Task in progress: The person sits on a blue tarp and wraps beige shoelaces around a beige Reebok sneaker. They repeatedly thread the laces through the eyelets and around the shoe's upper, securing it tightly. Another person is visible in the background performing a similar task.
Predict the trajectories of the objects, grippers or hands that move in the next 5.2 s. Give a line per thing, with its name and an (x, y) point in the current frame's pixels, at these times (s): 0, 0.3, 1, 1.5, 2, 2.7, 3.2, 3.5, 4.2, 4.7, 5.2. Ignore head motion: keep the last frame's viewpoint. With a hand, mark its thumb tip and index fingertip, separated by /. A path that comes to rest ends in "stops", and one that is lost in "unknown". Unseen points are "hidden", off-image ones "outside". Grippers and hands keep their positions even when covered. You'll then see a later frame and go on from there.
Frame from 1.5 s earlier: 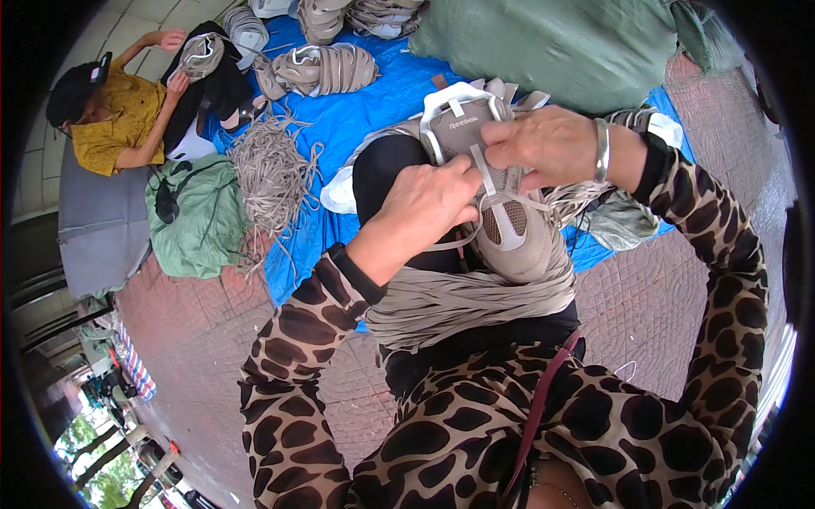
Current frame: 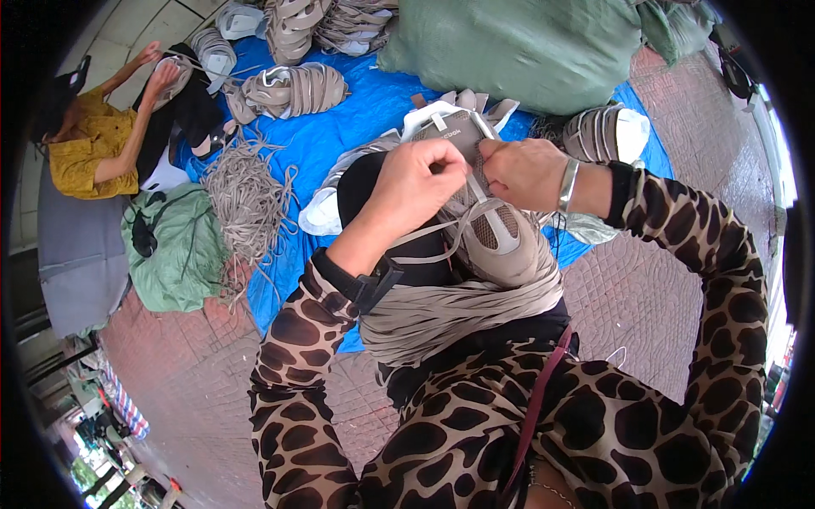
beige flat shoelace: (479, 210) (478, 208) (469, 202) (472, 196) (477, 194) (477, 203) (485, 171) (482, 213) (478, 186) (494, 194) (480, 206)
left hand: (457, 170)/(458, 172) (439, 150)/(445, 151) (395, 102)/(390, 85) outside (442, 173)/(426, 169) (445, 220)/(442, 224) (513, 215)/(502, 208) (506, 281)/(521, 247) (445, 125)/(450, 126) (420, 52)/(454, 72) (144, 224)/(161, 203)
right hand: (498, 183)/(496, 169) (476, 151)/(477, 147) (405, 120)/(400, 134) outside outside outside outside outside outside (472, 158)/(459, 168) unknown

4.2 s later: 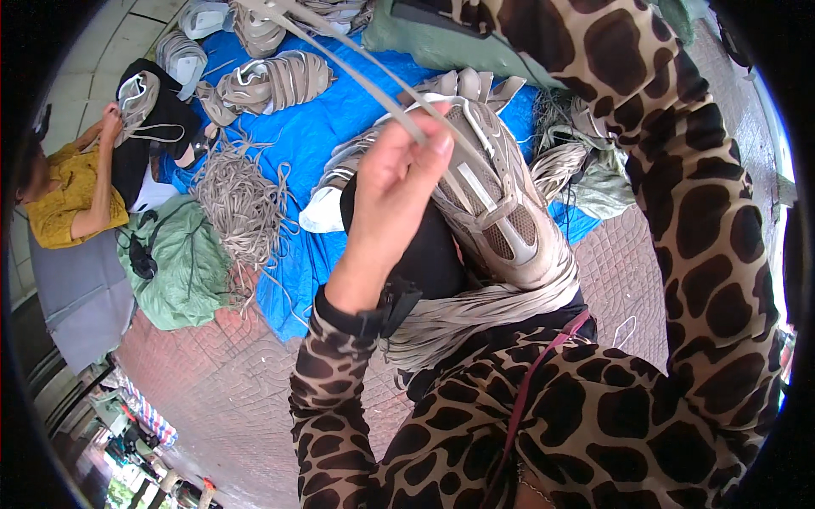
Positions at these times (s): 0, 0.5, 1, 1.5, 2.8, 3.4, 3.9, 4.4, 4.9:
beige flat shoelace: (481, 206) (501, 220) (480, 193) (490, 191) (496, 205) stops
left hand: (438, 136)/(443, 132) (397, 62)/(444, 75) (137, 271)/(148, 244) (172, 355)/(180, 341) (443, 223)/(440, 225) (455, 222)/(448, 230) (453, 223)/(447, 208) (463, 206)/(450, 205) (412, 108)/(415, 105)

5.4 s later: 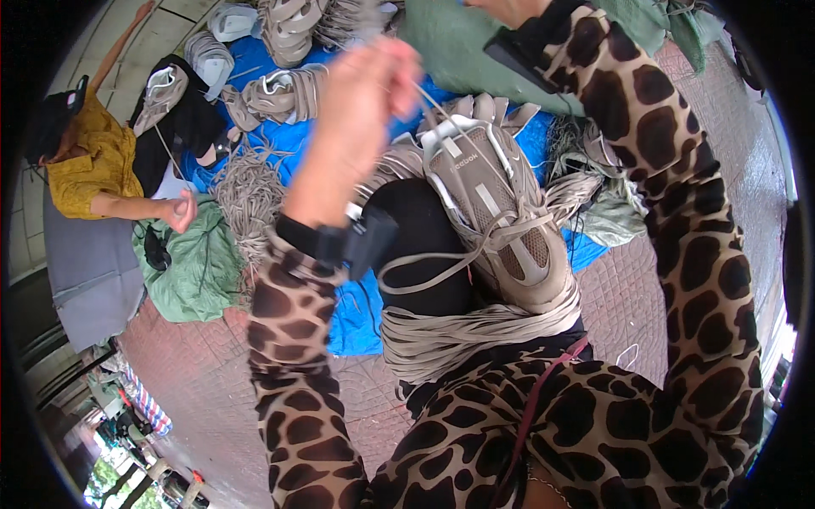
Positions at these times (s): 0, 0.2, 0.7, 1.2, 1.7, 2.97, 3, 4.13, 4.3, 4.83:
beige flat shoelace: (502, 233) (495, 234) (511, 233) (517, 231) (516, 231) (515, 230) (516, 231) (519, 230) (512, 234) (517, 238)
left hand: (385, 45)/(409, 50) (218, 7)/(240, 4) (489, 225)/(474, 221) (495, 232)/(488, 232) (493, 230)/(480, 231) (473, 237)/(467, 234) (476, 236)/(471, 233) (494, 232)/(484, 229) (474, 223)/(467, 218) (485, 255)/(481, 249)
right hand: outside (394, 126)/(406, 142) outside outside/(369, 2) outside/(369, 5) outside/(392, 31) outside/(392, 32) outside/(396, 20) outside/(399, 21) outside/(403, 12)

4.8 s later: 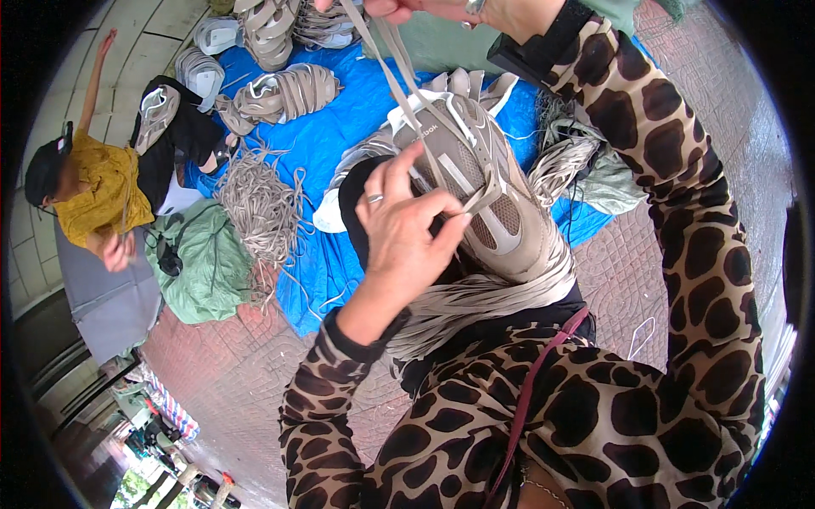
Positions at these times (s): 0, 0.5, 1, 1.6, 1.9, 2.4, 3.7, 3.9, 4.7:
beige flat shoelace: (478, 197) (470, 199) (473, 155) (475, 146) (484, 185) (486, 175) (475, 196) (466, 202) (480, 203)
left hand: (459, 221)/(454, 216) (429, 212)/(431, 201) (493, 207)/(482, 202) (487, 183)/(480, 176) (464, 181)/(459, 180) (479, 180)/(475, 177) (367, 132)/(368, 152) (273, 143)/(291, 123) (216, 303)/(221, 297)
right hand: outside/(328, 4) outside outside outside outside outside (407, 157)/(412, 173) (408, 109)/(403, 135) (730, 80)/(721, 71)

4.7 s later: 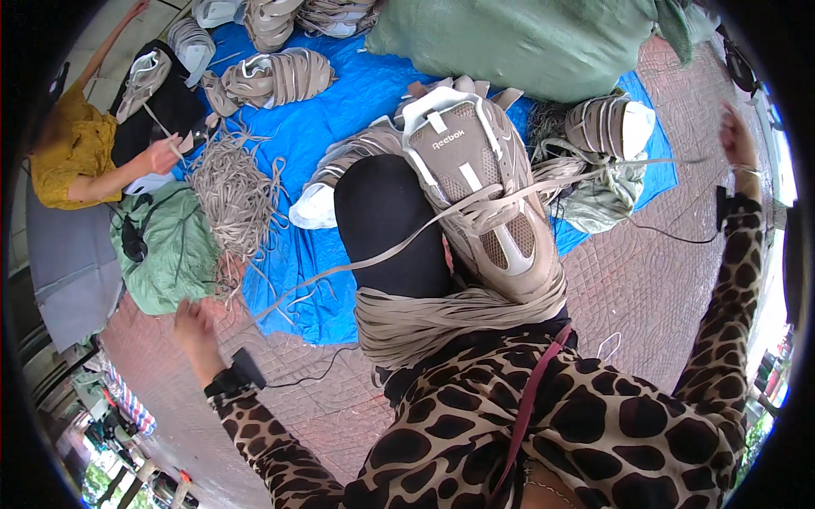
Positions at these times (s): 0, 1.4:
left hand: (192, 279)/(198, 274) (438, 205)/(445, 183)
right hand: (743, 126)/(735, 116) (537, 174)/(507, 148)

